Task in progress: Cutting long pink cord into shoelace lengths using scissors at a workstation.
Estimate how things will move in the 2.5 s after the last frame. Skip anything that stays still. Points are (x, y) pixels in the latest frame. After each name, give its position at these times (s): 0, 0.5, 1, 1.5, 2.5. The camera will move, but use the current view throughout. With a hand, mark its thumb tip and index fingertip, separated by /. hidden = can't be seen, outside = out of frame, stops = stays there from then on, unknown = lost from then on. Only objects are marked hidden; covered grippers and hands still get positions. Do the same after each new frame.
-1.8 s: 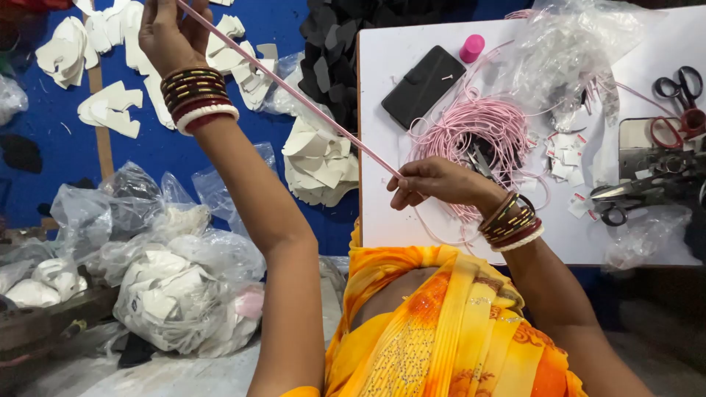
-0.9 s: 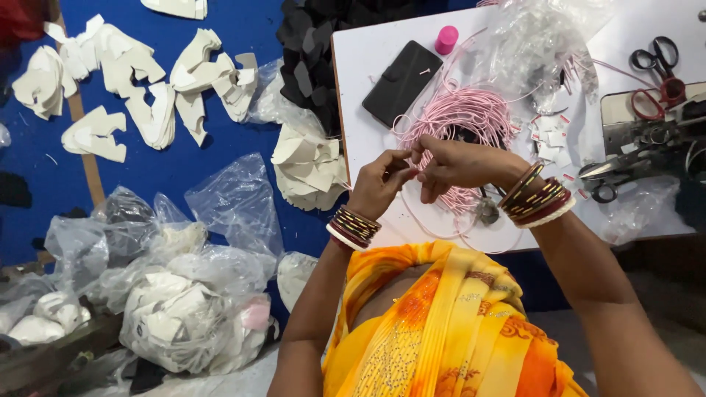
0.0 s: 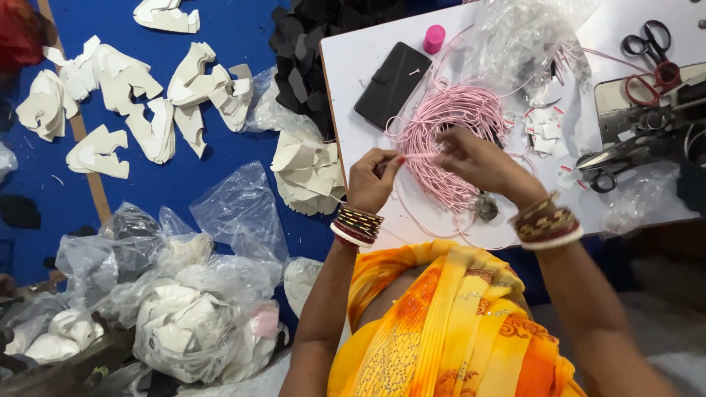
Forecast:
large black scissors with wrapped handle: (484, 198) (476, 176) (481, 184) (465, 193) (433, 180)
bunch of pink cord strands: (415, 158) (395, 137) (395, 136) (396, 127) (404, 133)
left hand: (403, 160)/(403, 157) (386, 140)/(384, 139) (387, 138)/(385, 138) (388, 132)/(385, 131) (398, 137)/(396, 132)
right hand: (437, 161)/(438, 142) (478, 204)/(494, 176) (492, 210)/(494, 181) (463, 225)/(457, 215) (423, 210)/(426, 195)

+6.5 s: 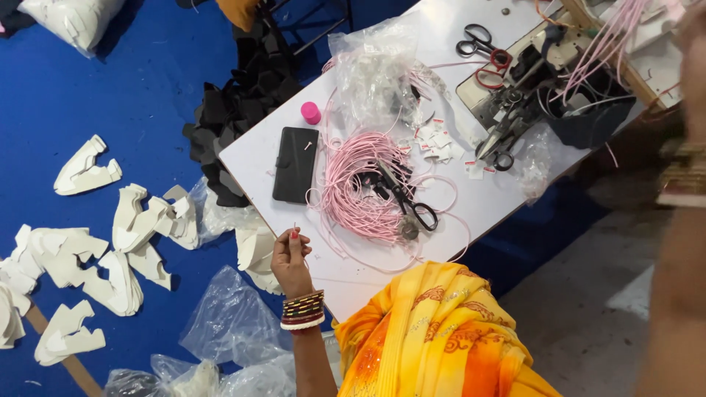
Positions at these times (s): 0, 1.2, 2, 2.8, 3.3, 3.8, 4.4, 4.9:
bunch of pink cord strands: hidden hidden hidden hidden (338, 184) (281, 196) (290, 248) (286, 213)
single pink cord length: (309, 265) (309, 258) (309, 236) hidden hidden hidden hidden hidden
left hand: (293, 236)/(297, 231) (287, 236)/(291, 231) (292, 229)/(298, 224) (328, 188)/(332, 185) (338, 171)/(342, 170) (251, 202)/(257, 199) (235, 216)/(240, 213) (297, 239)/(300, 234)
right hand: (677, 67)/(667, 66) (348, 207)/(346, 203) (348, 186)/(354, 182) (353, 210)/(357, 203) (338, 216)/(340, 221) (300, 220)/(299, 224) (331, 272)/(330, 275) (300, 206)/(288, 214)

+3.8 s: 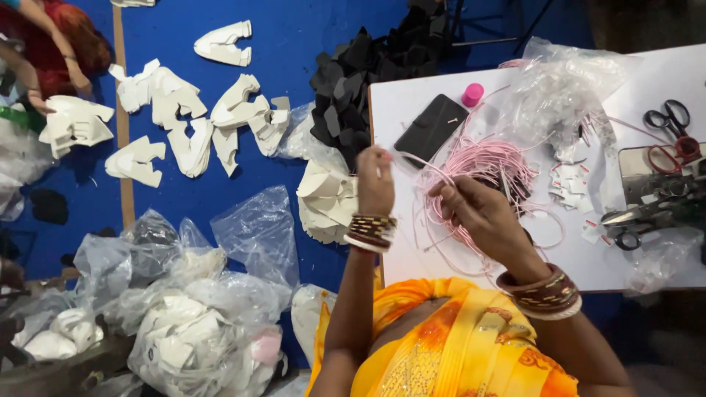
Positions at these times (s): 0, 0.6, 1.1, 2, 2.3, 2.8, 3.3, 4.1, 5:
bunch of pink cord strands: (424, 164) (395, 212) (432, 180) (427, 170) (418, 173) (425, 178) (443, 181) stops
left hand: (384, 156)/(388, 156) (366, 159)/(372, 159) (433, 206)/(438, 204) (418, 175)/(424, 169) (410, 170)/(418, 166) (415, 174)/(422, 168) (431, 182)/(437, 175) stops
right hand: (447, 191)/(437, 196) (418, 253)/(413, 255) (448, 181)/(426, 182) (428, 189)/(430, 180) (423, 196)/(424, 189) (432, 194)/(438, 182) (452, 177)/(451, 169) (456, 176)/(454, 168) (495, 243)/(516, 224)

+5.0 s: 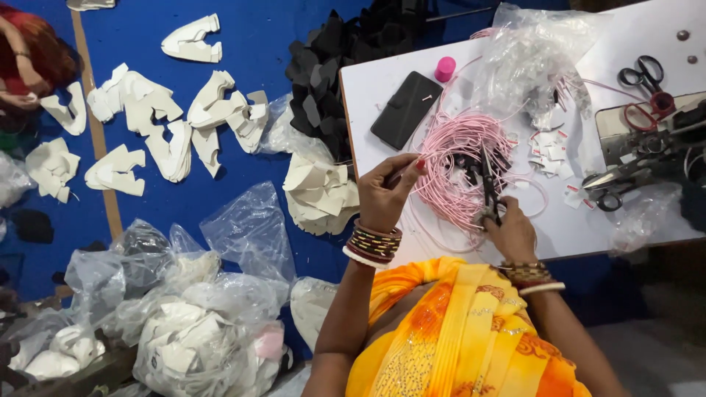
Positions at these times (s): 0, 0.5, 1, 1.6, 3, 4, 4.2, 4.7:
large black scissors with wrapped handle: (490, 193) (486, 210) (446, 203) (445, 206) (492, 172) stops
bunch of pink cord strands: (425, 161) (413, 153) (413, 160) (416, 164) (430, 164) (427, 157) (426, 147) (405, 74)
left hand: (417, 165)/(418, 155) (403, 157)/(405, 147) (404, 161)/(408, 155) (410, 164)/(415, 159) (417, 168)/(423, 159) (425, 164)/(424, 153) (422, 153)/(423, 139) (403, 73)/(405, 55)
right hand: (485, 221)/(504, 200) (471, 236)/(477, 205) (439, 239)/(448, 202) (437, 243)/(442, 208) (445, 170)/(444, 155) (434, 157)/(435, 146) (432, 145)/(432, 134) (400, 99)/(396, 72)

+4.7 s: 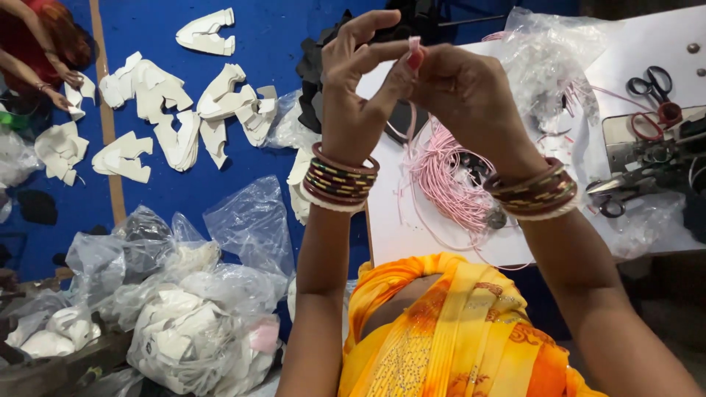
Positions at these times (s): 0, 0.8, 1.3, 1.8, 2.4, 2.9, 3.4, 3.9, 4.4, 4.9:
large black scissors with wrapped handle: (495, 212) (495, 212) (495, 212) (495, 212) (495, 212) (495, 212) (495, 212) (495, 212) (508, 187) (517, 184)
bunch of pink cord strands: (414, 66) (337, 93) (291, 107) (358, 173) (436, 183) (427, 166) (431, 172) (423, 158) (407, 127) (404, 127)
left hand: (411, 66)/(414, 47) outside (153, 21)/(161, 12) (262, 106)/(221, 106) (428, 190)/(435, 183) (412, 170)/(418, 163) (428, 176)/(429, 163) (419, 160)/(419, 155) (399, 141)/(400, 135) (395, 141)/(398, 134)
right hand: (408, 91)/(404, 64) (395, 165)/(389, 177) (405, 185)/(398, 194) (411, 185)/(398, 177) (442, 185)/(443, 178) (440, 179)/(434, 159) (442, 173)/(437, 164) (467, 180)/(471, 158) (503, 217)/(523, 194) (509, 222)/(512, 202)

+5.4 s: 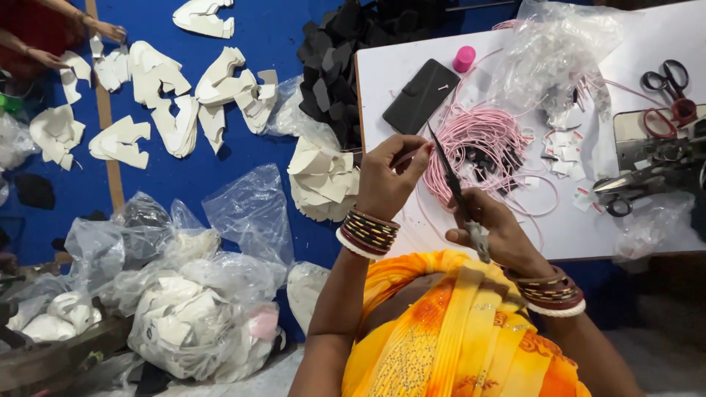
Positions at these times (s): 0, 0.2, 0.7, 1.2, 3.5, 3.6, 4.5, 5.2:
large black scissors with wrapped handle: (458, 196) (453, 194) (454, 190) (459, 194) (530, 209) stops
bunch of pink cord strands: (430, 146) (430, 144) (432, 147) (436, 151) hidden hidden outside hidden
single pink cord length: hidden hidden hidden hidden (366, 156) (371, 158) (380, 193) (370, 201)
left hand: (425, 150)/(426, 144) (427, 149)/(426, 144) (430, 150)/(427, 147) (433, 154)/(431, 149) (361, 158)/(363, 155) (368, 159)/(370, 157) (375, 169)/(377, 167) (364, 175)/(367, 174)

